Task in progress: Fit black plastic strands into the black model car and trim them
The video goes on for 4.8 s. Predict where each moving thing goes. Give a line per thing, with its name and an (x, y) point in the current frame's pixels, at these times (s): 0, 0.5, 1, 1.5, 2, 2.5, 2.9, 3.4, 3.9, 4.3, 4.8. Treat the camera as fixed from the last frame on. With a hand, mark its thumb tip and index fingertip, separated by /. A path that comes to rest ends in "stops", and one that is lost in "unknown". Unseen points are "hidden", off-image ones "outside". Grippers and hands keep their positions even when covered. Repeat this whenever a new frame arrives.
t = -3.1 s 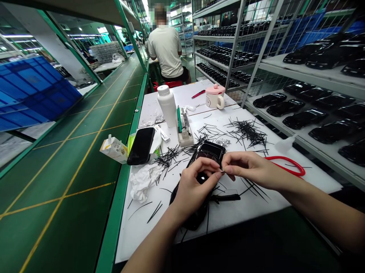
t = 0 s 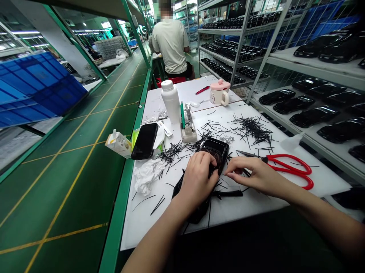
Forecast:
red-handled scissors: (277, 165) (277, 165) (277, 165) (277, 165) (277, 165) (277, 165) (277, 165) (273, 164) (267, 176) (265, 180) (263, 180)
thin black plastic strand: (224, 175) (215, 178) (214, 183) (214, 183) (215, 183) (225, 179) (225, 176) (219, 170) (218, 166) stops
left hand: (213, 170)/(215, 168) (207, 167)/(208, 164) (208, 167)/(210, 163) (209, 167)/(211, 163) (209, 167)/(211, 164) (222, 179)/(225, 177) (221, 177)/(221, 178) (215, 170)/(214, 171) (215, 167)/(208, 170) stops
right hand: (228, 175)/(227, 179) (222, 182)/(215, 182) (223, 183)/(216, 185) (222, 185)/(216, 185) (220, 185)/(216, 187) (230, 177)/(225, 183) (234, 173)/(227, 176) (280, 169)/(281, 163) (271, 187)/(262, 166) (267, 188)/(259, 170) (266, 187)/(258, 170)

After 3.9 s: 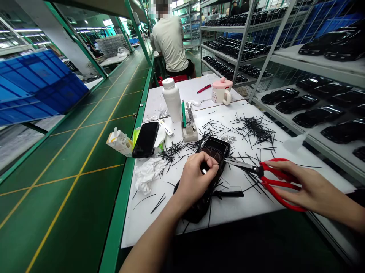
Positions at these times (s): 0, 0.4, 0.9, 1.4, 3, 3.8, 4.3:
red-handled scissors: (269, 177) (267, 180) (265, 180) (264, 181) (277, 164) stops
small translucent glue bottle: (294, 143) (294, 143) (294, 143) (294, 143) hidden (235, 168) (233, 169)
right hand: (273, 188)/(264, 166) (269, 188)/(260, 171) (268, 188)/(259, 170) (266, 189)/(258, 173) unknown

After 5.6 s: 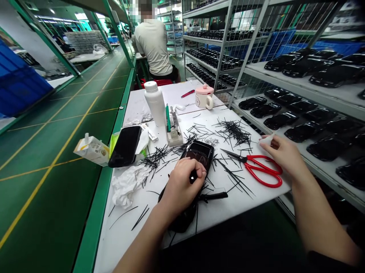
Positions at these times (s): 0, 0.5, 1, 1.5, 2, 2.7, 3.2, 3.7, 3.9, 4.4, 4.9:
black tweezers: (236, 177) (231, 174) (251, 163) (244, 164) (232, 175) (228, 173) (229, 173) (228, 173) (223, 181) (236, 182) (226, 177)
thin black plastic strand: (206, 172) (206, 170) (208, 170) (208, 171) (204, 188) (206, 181) (206, 181) (206, 180) hidden hidden hidden
left hand: (202, 173)/(198, 180) (203, 172)/(199, 177) (203, 173)/(198, 178) (204, 174)/(198, 178) (192, 169)/(192, 171) (191, 171)/(193, 172) (192, 170)/(193, 172) (191, 171)/(193, 171) (192, 170)/(193, 171) (193, 171)/(194, 172) (194, 171)/(196, 173)
right hand: (260, 144)/(261, 138) (234, 181)/(239, 181) (232, 170)/(235, 166) (226, 169)/(228, 167) (221, 180)/(220, 179) (216, 179)/(215, 178) (217, 178)/(216, 177) (215, 180)/(213, 179) (212, 183)/(211, 186) (218, 184)/(216, 184) (213, 182)/(212, 182)

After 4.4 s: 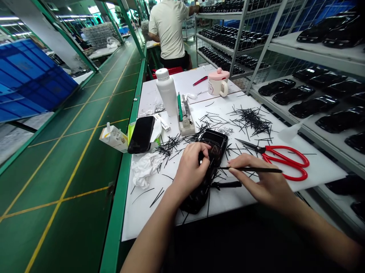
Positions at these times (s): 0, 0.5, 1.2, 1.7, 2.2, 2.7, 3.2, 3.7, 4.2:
black tweezers: (251, 169) (239, 165) (245, 157) (245, 158) (245, 158) (245, 158) (245, 158) hidden hidden
small thin pick: hidden hidden hidden hidden (179, 105) (247, 104) (237, 148) (230, 154) (231, 155)
left hand: (204, 158)/(206, 159) (205, 157)/(207, 160) (204, 158)/(206, 159) (202, 158)/(205, 160) (201, 162)/(205, 160) (207, 160)/(214, 156) (209, 158)/(215, 153) (204, 156)/(210, 147) (193, 156)/(196, 137)
right hand: (230, 171)/(228, 171) (225, 169)/(223, 169) (230, 160)/(231, 164) (223, 137)/(227, 137) (179, 105)/(185, 109) (245, 97)/(251, 105) (238, 142)/(241, 149) (231, 146)/(234, 152) (236, 148)/(238, 154)

